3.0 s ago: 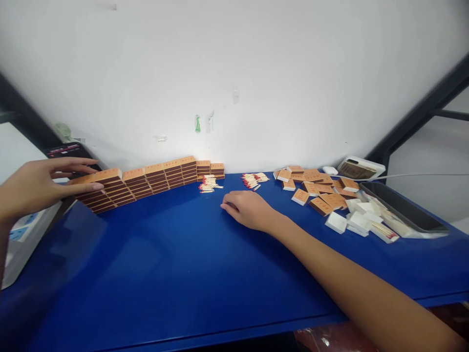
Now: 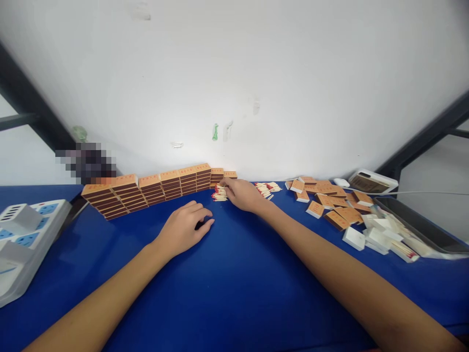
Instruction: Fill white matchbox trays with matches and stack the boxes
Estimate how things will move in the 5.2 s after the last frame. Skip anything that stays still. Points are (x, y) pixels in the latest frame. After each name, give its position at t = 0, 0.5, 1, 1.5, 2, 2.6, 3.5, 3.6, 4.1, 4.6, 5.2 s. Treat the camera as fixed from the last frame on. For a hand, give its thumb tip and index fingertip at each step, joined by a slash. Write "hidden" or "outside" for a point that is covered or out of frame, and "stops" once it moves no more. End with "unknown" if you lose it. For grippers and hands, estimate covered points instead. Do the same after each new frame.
left hand: (212, 219)/(212, 219) (212, 220)/(212, 220) (212, 220)/(212, 220) (212, 220)/(212, 220) (213, 221)/(213, 220) (221, 226)/(218, 212) (225, 220)/(222, 207) (224, 220)/(221, 208) (221, 222)/(223, 223) (225, 228)/(226, 229) (227, 231)/(226, 230)
right hand: (227, 188)/(221, 185) (227, 187)/(222, 187) (227, 188)/(223, 191) (227, 189)/(222, 191) (227, 189)/(223, 192) (229, 190)/(221, 193) (235, 190)/(237, 194) (240, 189)/(242, 194) (335, 186)/(340, 191) (366, 228)/(372, 223) (375, 237)/(382, 245)

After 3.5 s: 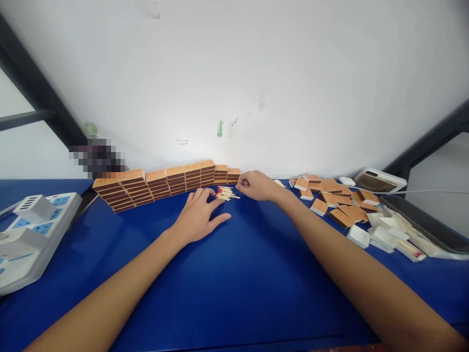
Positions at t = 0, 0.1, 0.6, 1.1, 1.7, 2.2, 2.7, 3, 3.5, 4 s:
white matchbox tray: (385, 237) (385, 237) (385, 237) (385, 237) (389, 239) (228, 233) (228, 223) (229, 223) (230, 222) (231, 220)
red-tipped matches: hidden hidden hidden hidden hidden (235, 198) (235, 198) (241, 200) (232, 217) (231, 225)
left hand: (229, 215)/(226, 203) (228, 215)/(225, 204) (224, 216)/(227, 218) (228, 222)/(229, 223) (230, 225)/(229, 224) (237, 245)/(230, 222) (228, 231)/(227, 216) (227, 230)/(224, 222) (224, 232)/(222, 222) (226, 226)/(227, 218)
right hand: (239, 186)/(240, 190) (244, 186)/(245, 190) (340, 184)/(345, 189) (371, 226)/(377, 222) (380, 235)/(387, 243) (235, 223)/(241, 229) (239, 198)/(240, 199) (248, 199)/(248, 201) (238, 215)/(241, 216) (237, 220)/(240, 223)

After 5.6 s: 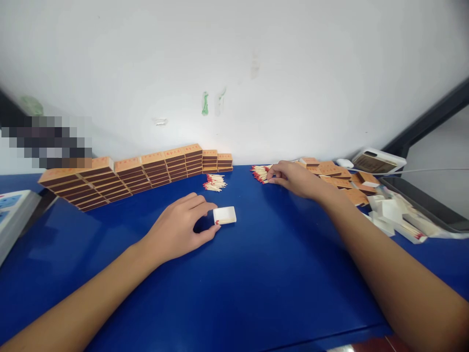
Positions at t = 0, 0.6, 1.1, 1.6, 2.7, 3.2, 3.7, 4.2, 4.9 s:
red-tipped matches: (268, 181) (251, 190) (225, 213) (224, 219) hidden hidden hidden hidden hidden
right hand: (270, 179)/(270, 181) (255, 188)/(257, 192) (237, 207)/(233, 212) (232, 208)/(231, 211) (270, 179)/(272, 180) (270, 179)/(273, 183) (266, 187)/(269, 188) (264, 182)/(273, 187) (261, 185)/(267, 189)

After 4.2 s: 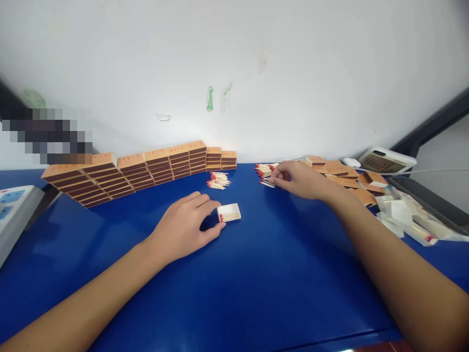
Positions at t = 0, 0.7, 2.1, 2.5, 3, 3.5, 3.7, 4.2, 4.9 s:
red-tipped matches: hidden hidden (266, 178) (265, 180) (229, 214) hidden hidden hidden hidden
right hand: (269, 181)/(277, 185) (266, 183)/(271, 187) (268, 178)/(271, 180) (268, 180)/(272, 184) (233, 208)/(236, 213) (270, 176)/(268, 178) (274, 176)/(270, 176) (271, 176)/(267, 177) (270, 175)/(269, 179)

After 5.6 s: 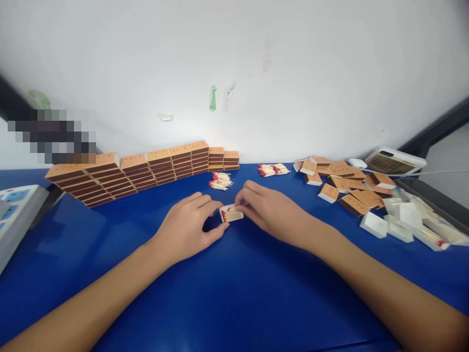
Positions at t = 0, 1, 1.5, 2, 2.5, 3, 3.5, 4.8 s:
red-tipped matches: hidden (218, 187) (221, 186) (229, 191) (225, 207) hidden hidden hidden
right hand: (239, 205)/(240, 208) (228, 195)/(231, 200) (223, 185)/(225, 187) (238, 191)/(240, 192) (233, 206)/(233, 208) (229, 191)/(231, 195) (225, 188)/(221, 190) (229, 188)/(229, 190)

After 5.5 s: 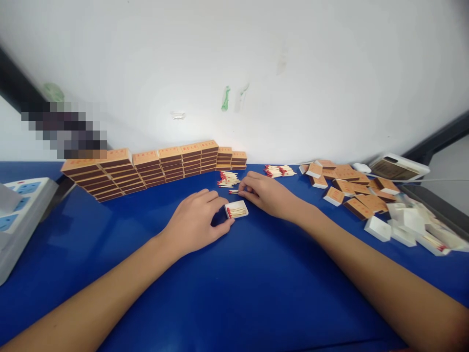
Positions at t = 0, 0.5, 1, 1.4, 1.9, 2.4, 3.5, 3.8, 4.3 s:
red-tipped matches: (234, 192) (236, 192) (233, 208) (233, 210) hidden hidden hidden hidden hidden
red-tipped matches: hidden hidden hidden hidden (227, 187) (233, 192) (231, 205) (234, 207) (235, 210)
right hand: (242, 192)/(242, 195) (245, 191)/(245, 195) (236, 209)/(237, 210) (241, 208)/(236, 214) (236, 188)/(232, 190) (241, 191)/(244, 194) (238, 203)/(239, 207) (237, 204)/(236, 209) (240, 207)/(235, 212)

